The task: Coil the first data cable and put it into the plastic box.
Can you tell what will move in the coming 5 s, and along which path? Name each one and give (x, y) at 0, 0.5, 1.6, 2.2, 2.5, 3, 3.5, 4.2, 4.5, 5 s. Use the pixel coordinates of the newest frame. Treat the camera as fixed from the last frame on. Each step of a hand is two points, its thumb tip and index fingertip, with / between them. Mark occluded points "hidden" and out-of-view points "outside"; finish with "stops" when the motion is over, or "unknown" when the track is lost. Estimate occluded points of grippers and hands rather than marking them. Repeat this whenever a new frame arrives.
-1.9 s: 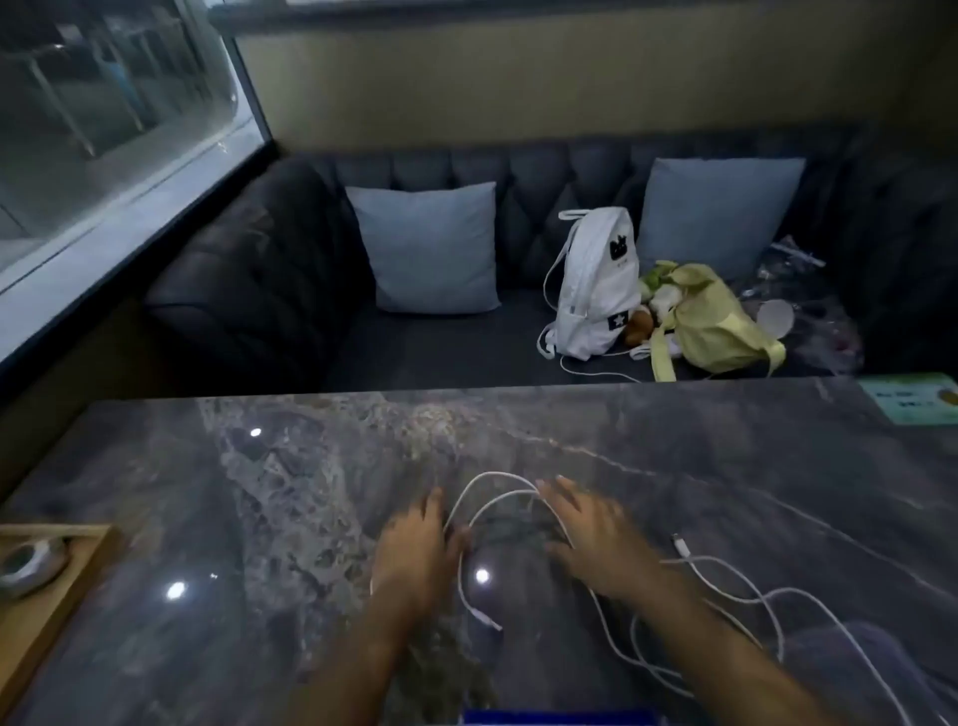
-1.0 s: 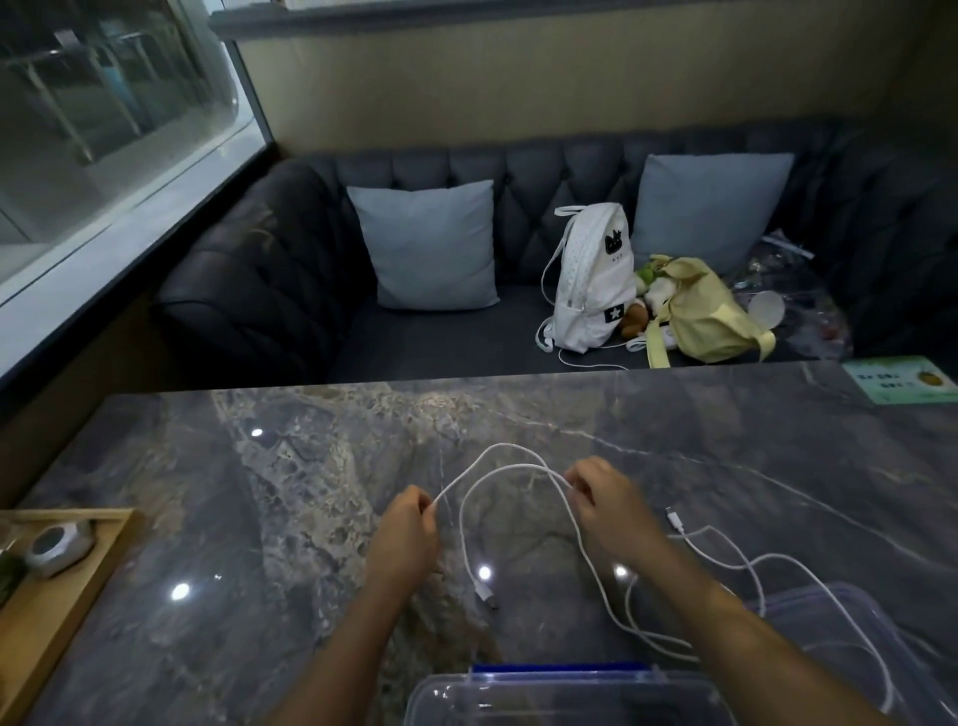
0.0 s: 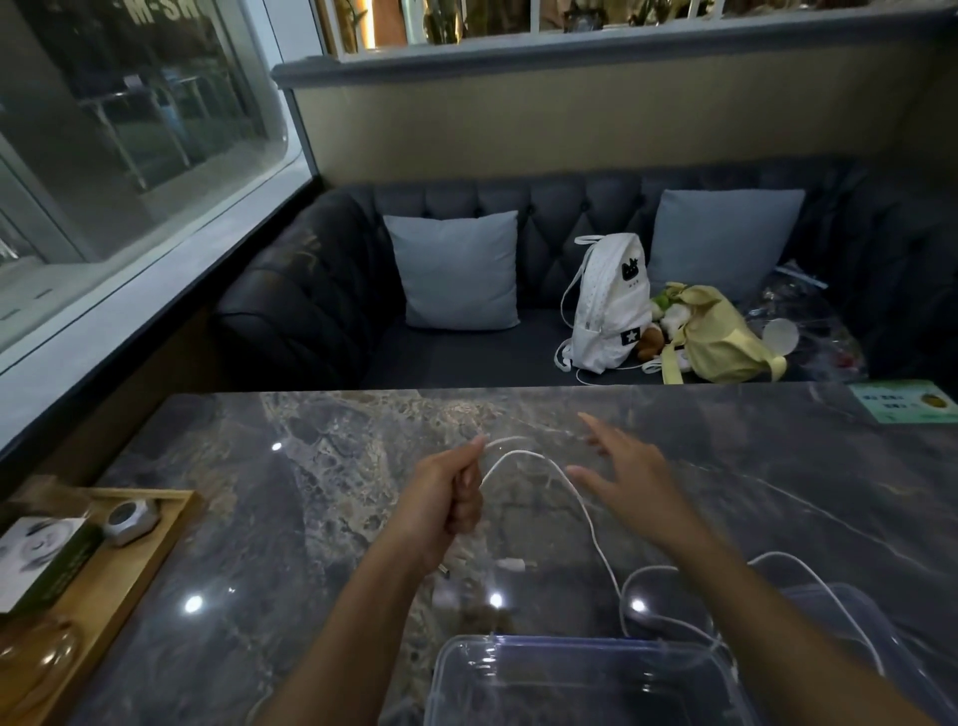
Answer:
white data cable: (531, 440) (566, 429) (488, 536) (517, 609) (526, 622) (397, 454) (397, 669) (449, 610) (378, 593) outside
left hand: (486, 441)/(461, 481) (487, 465)/(471, 514) (475, 506)/(497, 559) (479, 536)/(464, 595) (478, 550)/(462, 609) (261, 466)/(238, 528) (409, 507)/(433, 575) (365, 539)/(353, 636) (277, 497)/(294, 557) (466, 573)/(482, 648)
right hand: (566, 464)/(580, 412) (554, 428)/(567, 448) (464, 529)/(457, 519) (480, 544)/(465, 561) (475, 553)/(474, 575) (588, 486)/(557, 437) (432, 665)/(404, 636) (534, 528)/(508, 515) (557, 609)/(469, 560) (459, 713)/(437, 696)

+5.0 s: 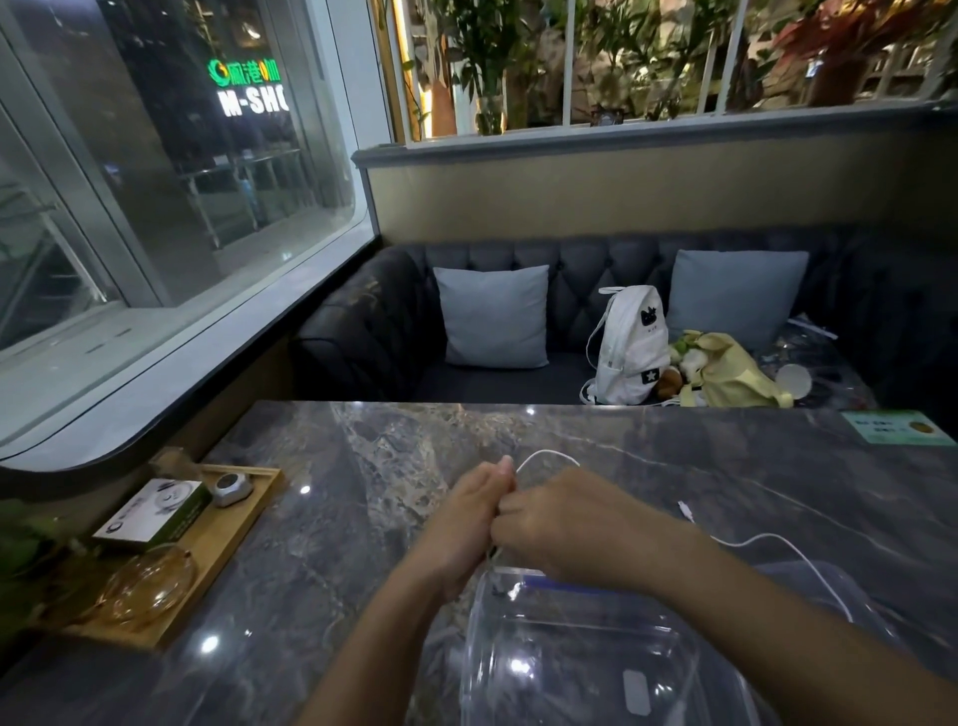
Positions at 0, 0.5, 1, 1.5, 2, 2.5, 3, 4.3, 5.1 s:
white data cable: (494, 539) (514, 526) (495, 516) (495, 501) (513, 531) (510, 499) (518, 508) (550, 524) (551, 527)
left hand: (513, 459)/(522, 501) (500, 471)/(473, 521) (472, 451)/(456, 499) (469, 434)/(488, 470) (515, 454)/(522, 500) (492, 443)/(494, 482) (499, 453)/(510, 489) (530, 461)/(537, 502) (544, 534)/(542, 530)
right hand: (508, 531)/(493, 528) (556, 468)/(542, 462) (506, 477)/(492, 494) (518, 461)/(508, 493) (511, 469)/(517, 499) (540, 495)/(561, 522) (523, 504)/(535, 491) (558, 496)/(562, 531) (566, 496)/(572, 527)

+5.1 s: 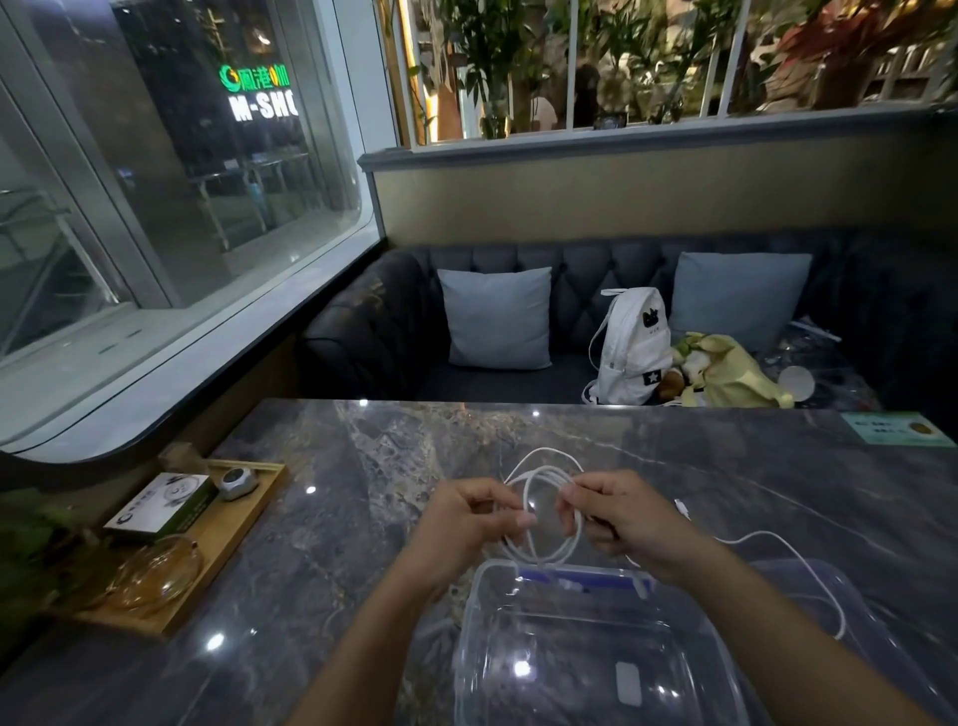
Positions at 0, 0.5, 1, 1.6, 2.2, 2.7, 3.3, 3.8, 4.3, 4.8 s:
white data cable: (542, 516) (526, 522) (529, 518) (529, 512) (537, 542) (532, 548) (538, 538) (551, 536) (528, 536) (545, 533)
left hand: (535, 524)/(533, 519) (521, 497)/(515, 486) (518, 521)/(496, 533) (499, 501)/(513, 526) (513, 528)/(520, 544) (508, 543)/(516, 552) (519, 525)/(522, 540) (528, 530)/(524, 537) (536, 542)/(532, 543) (543, 540)/(534, 488)
right hand: (557, 487)/(563, 517) (545, 497)/(547, 527) (567, 528)/(563, 523) (570, 516)/(547, 481) (557, 524)/(553, 528) (545, 541)/(529, 496) (559, 511)/(551, 514) (558, 494)/(549, 496) (532, 503)/(521, 500) (549, 492)/(546, 503)

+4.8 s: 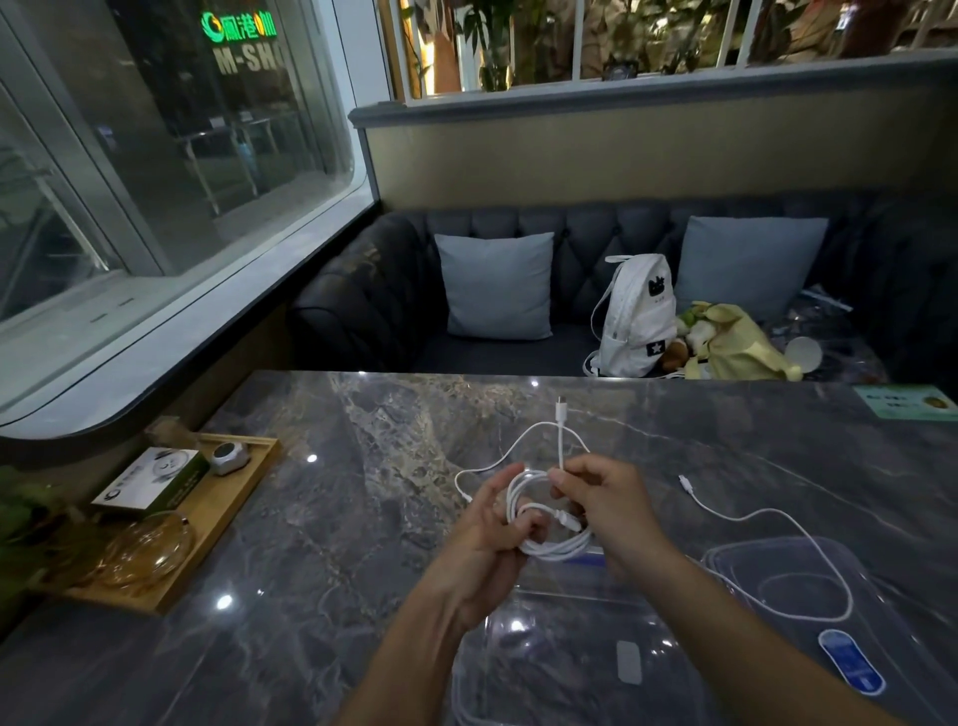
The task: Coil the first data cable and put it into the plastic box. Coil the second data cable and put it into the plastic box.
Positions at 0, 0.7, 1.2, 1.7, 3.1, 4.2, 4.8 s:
white data cable: (546, 516) (539, 527) (552, 545) (550, 562) (533, 602) (547, 587) (547, 587)
white data cable: (709, 570) (709, 570) (709, 570) (709, 570) (709, 570) (709, 570) (688, 556)
left hand: (545, 524)/(535, 469) (513, 490)/(497, 500) (541, 526)/(521, 507) (516, 532)/(516, 538) (523, 614)/(512, 567) (642, 477)/(633, 477) (673, 545)/(666, 551)
right hand: (551, 473)/(548, 486) (541, 494)/(545, 504) (535, 513)/(553, 507) (588, 540)/(533, 487) (555, 623)/(556, 632) (665, 518)/(659, 507) (704, 561)/(698, 559)

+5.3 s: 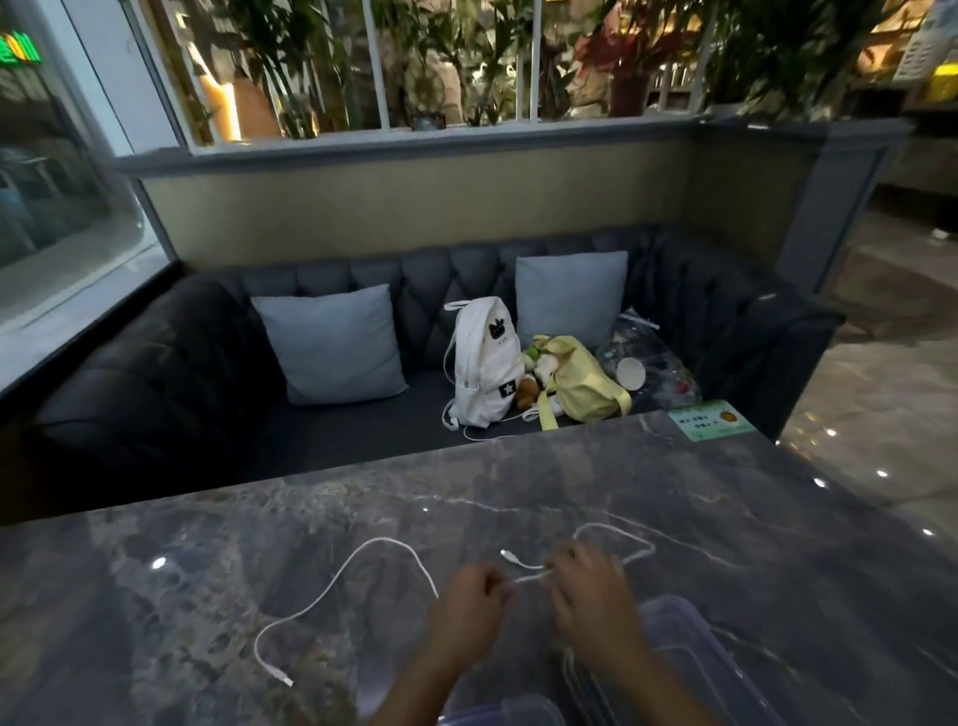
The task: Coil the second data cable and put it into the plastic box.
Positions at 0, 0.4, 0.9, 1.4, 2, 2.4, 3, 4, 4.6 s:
white data cable: (527, 578) (516, 568) (408, 587) (386, 565) (398, 513) (329, 550) (328, 605) (331, 576) (292, 631)
left hand: (510, 579)/(513, 600) (520, 579)/(519, 589) (447, 558)/(436, 567) (397, 541)/(400, 582) (350, 540)/(329, 596) (335, 537)/(314, 599) (276, 598)/(279, 634) (259, 668)/(252, 681) (201, 661)/(216, 655)
right hand: (556, 587)/(546, 573) (515, 492)/(537, 464) (450, 571)/(408, 541) (426, 540)/(403, 532) (468, 502)/(463, 465) (410, 505)/(404, 504) (428, 534)/(413, 530) (444, 522)/(430, 510) (434, 534)/(444, 486)

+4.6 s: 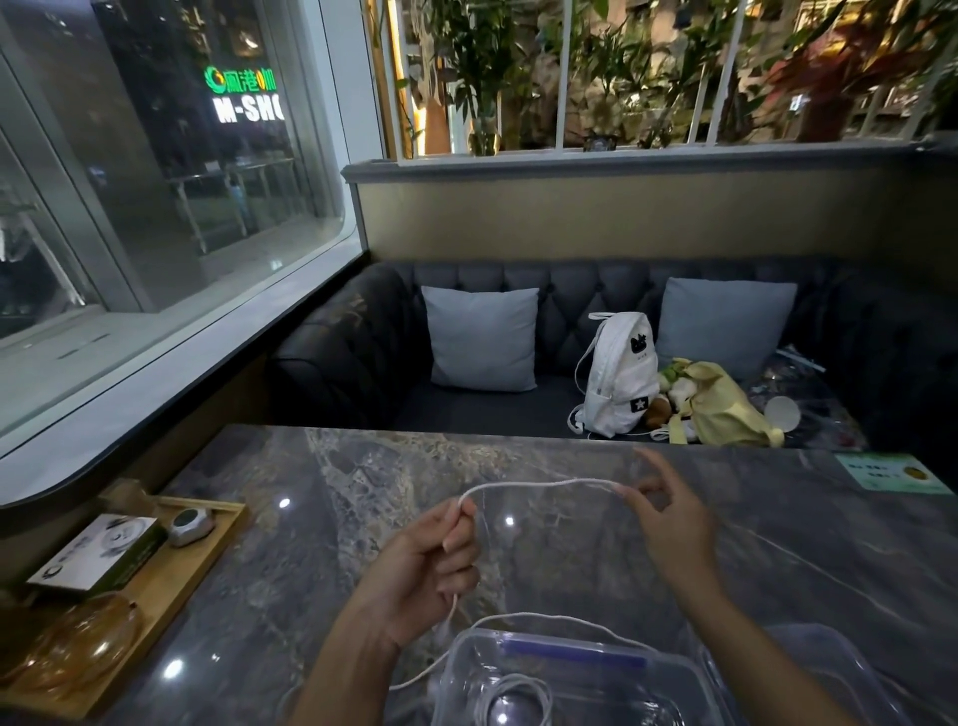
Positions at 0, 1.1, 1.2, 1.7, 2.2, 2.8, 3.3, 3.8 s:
white data cable: (576, 482) (540, 579) (545, 588) (551, 599) (517, 585) (503, 602) (485, 567) (412, 483)
left hand: (474, 507)/(476, 510) (515, 523)/(494, 575) (518, 532)/(488, 577) (519, 521)/(488, 574) (482, 524)/(437, 578) (477, 533)/(492, 578) (441, 540)/(405, 562) (339, 458)/(319, 494)
right hand: (615, 484)/(626, 447) (525, 540)/(520, 538) (523, 547)/(513, 550) (526, 526)/(539, 564) (534, 548)/(531, 578) (519, 558)/(527, 599) (557, 542)/(542, 517) (532, 532)/(519, 522)

